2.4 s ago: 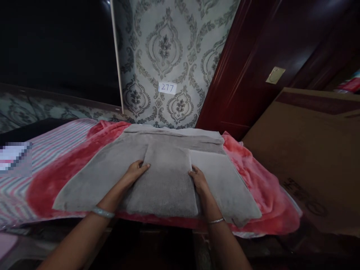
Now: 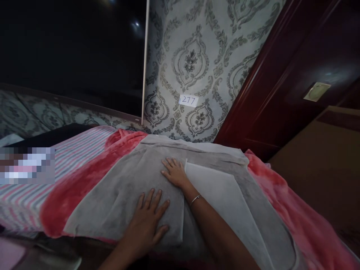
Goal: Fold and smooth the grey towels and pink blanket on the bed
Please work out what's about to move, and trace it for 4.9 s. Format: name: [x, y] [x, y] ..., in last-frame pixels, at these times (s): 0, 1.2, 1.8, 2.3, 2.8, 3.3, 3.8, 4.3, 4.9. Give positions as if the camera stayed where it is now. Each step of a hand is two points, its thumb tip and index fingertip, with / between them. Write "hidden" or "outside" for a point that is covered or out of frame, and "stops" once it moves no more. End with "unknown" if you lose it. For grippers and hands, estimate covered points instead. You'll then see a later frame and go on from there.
folded grey towel: [180, 197] [180, 197] [180, 197] [180, 197] [180, 197] [180, 195] [186, 197] [168, 194] [165, 194]
left hand: [165, 228]/[171, 202] [166, 165]/[171, 162] [174, 165]/[179, 163] [158, 164]/[163, 160] [158, 162]/[163, 159] [185, 198]/[187, 185] [185, 201]/[189, 187] unknown
right hand: [161, 172]/[161, 162] [154, 258]/[138, 232] [159, 211]/[154, 190] [128, 216]/[126, 191] [203, 224]/[195, 211] [252, 215]/[251, 204] [248, 202]/[235, 196] [149, 183]/[151, 171] [192, 190]/[187, 184]

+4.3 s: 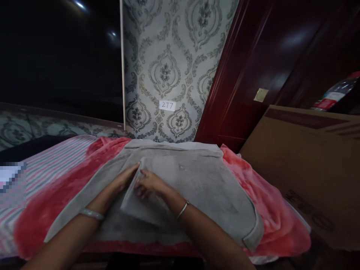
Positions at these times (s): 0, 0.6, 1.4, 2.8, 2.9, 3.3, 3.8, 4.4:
right hand: [134, 182]/[135, 173] [173, 182]/[170, 179] [145, 201]/[143, 187] [147, 173]/[146, 165] [146, 175]/[143, 167] [151, 178]/[148, 170] [187, 216]/[175, 196] [170, 219]/[161, 207]

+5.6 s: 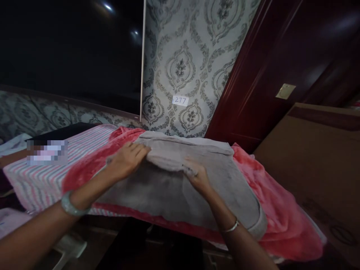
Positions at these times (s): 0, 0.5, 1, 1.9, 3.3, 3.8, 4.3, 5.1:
folded grey towel: [163, 159] [165, 160] [165, 173] [164, 176] [167, 176] [169, 170] [170, 175] [170, 175]
left hand: [143, 153]/[150, 150] [162, 98]/[162, 104] [169, 154]/[172, 150] [173, 151]/[171, 148] unknown
right hand: [180, 169]/[177, 165] [199, 115]/[199, 117] [172, 161]/[172, 153] [189, 195]/[191, 185] [200, 165]/[201, 168] [199, 160]/[200, 157] [200, 168]/[203, 160] [186, 169]/[188, 162]

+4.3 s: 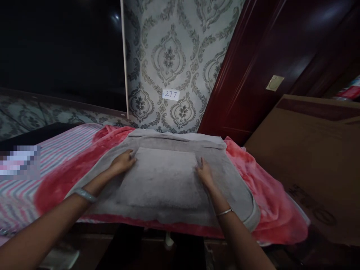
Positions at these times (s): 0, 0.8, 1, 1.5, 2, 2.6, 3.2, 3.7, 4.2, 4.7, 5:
left hand: [143, 158]/[140, 154] [155, 158]/[154, 152] [151, 159]/[149, 152] [178, 161]/[180, 155] [157, 156]/[156, 151] [178, 192]/[178, 178] [137, 179]/[139, 168] [171, 163]/[171, 156] [146, 157]/[146, 151] [179, 189]/[179, 175] [173, 192]/[173, 177]
right hand: [194, 166]/[197, 157] [180, 169]/[181, 160] [180, 169]/[181, 160] [182, 159]/[182, 154] [183, 161]/[182, 156] [181, 173]/[180, 165] [181, 176]/[180, 167] [176, 160]/[175, 154] [176, 160]/[176, 155] [181, 175]/[180, 167] [181, 178]/[180, 169]

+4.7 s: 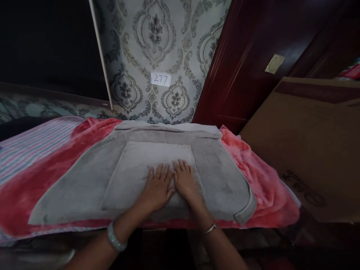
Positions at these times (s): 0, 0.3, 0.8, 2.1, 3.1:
left hand: [172, 184]/[172, 169] [166, 188]/[166, 172] [146, 164]/[148, 156] [155, 178]/[157, 165] [169, 194]/[171, 178]
right hand: [175, 169]/[173, 160] [175, 172]/[173, 162] [177, 160]/[175, 151] [175, 153]/[175, 147] [176, 181]/[178, 170]

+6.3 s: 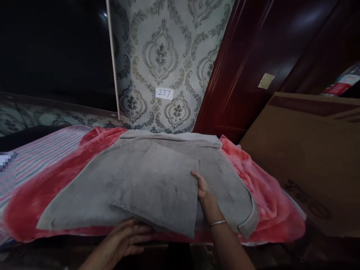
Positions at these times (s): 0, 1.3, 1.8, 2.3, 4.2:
folded grey towel: [160, 186] [160, 184] [158, 181] [159, 182] [266, 208]
left hand: [139, 225]/[145, 225] [144, 159]/[140, 163] [142, 158]/[142, 154] [143, 159]/[143, 154] unknown

